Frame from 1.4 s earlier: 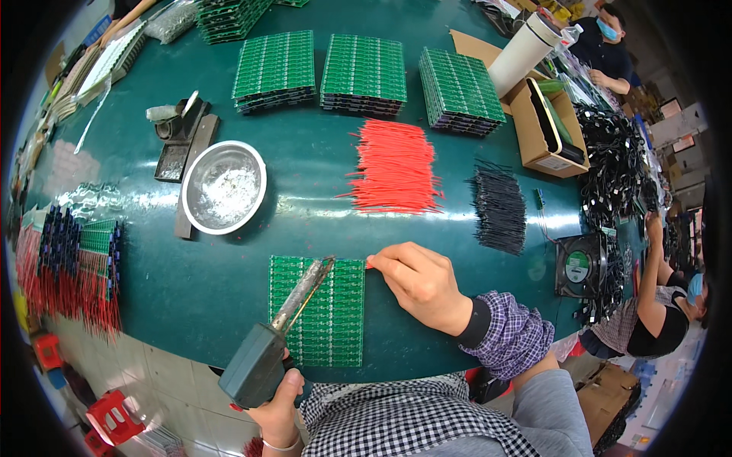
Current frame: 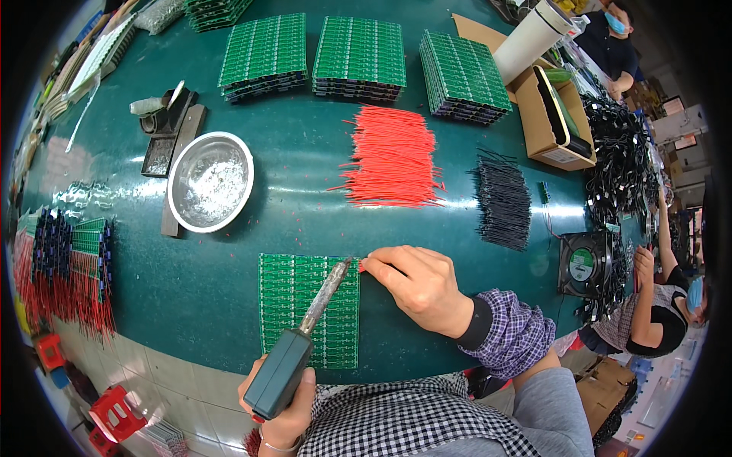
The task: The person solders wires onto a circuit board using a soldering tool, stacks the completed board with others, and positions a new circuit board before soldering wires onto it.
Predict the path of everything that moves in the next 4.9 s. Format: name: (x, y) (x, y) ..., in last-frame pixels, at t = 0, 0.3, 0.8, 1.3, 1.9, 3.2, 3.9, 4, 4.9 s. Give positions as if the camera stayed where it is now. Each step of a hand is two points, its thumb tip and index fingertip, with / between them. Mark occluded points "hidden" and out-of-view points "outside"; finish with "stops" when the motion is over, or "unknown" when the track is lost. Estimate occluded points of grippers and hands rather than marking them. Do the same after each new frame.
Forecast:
teal soldering gun: (291, 354) (298, 348) (230, 366) (233, 354) (287, 360) (280, 363) (292, 363) stops
small bunch of red wires: (364, 265) (363, 265) (364, 264) (364, 266) (362, 275) (365, 290) (361, 284) stops
left hand: (307, 374)/(291, 361) (311, 367)/(298, 357) (248, 378)/(217, 363) (267, 374)/(234, 347) (305, 378)/(287, 360) (299, 382)/(281, 370) (305, 382)/(292, 370) stops
right hand: (379, 277)/(372, 262) (380, 277)/(371, 261) (378, 274)/(370, 263) (380, 274)/(372, 263) (378, 284)/(371, 272) (380, 295)/(372, 283) (375, 294)/(367, 280) unknown

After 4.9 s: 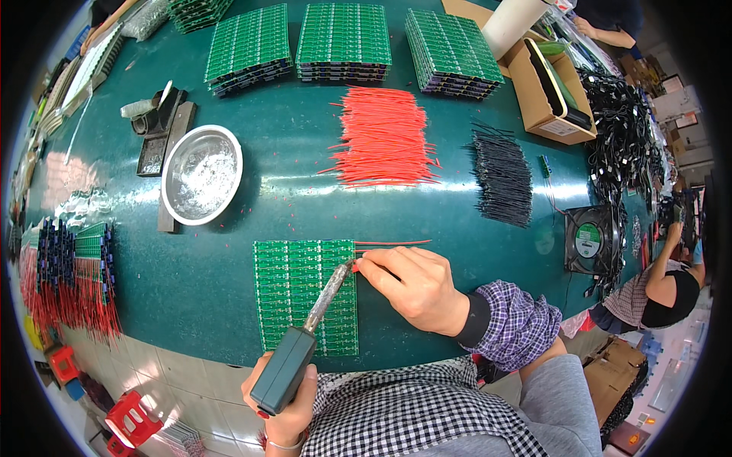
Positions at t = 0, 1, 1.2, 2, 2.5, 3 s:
teal soldering gun: (294, 351) (188, 340) (256, 363) (292, 357) (284, 362) (283, 361)
small bunch of red wires: (357, 266) (356, 267) (358, 268) (358, 276) (358, 275) (361, 286)
left hand: (307, 369)/(293, 358) (218, 354)/(189, 334) (279, 380)/(252, 359) (305, 375)/(293, 363) (301, 381)/(284, 369) (301, 381)/(281, 368)
right hand: (373, 277)/(365, 263) (371, 276)/(368, 267) (373, 274)/(368, 263) (376, 286)/(368, 271) (375, 284)/(368, 270) (374, 294)/(370, 279)

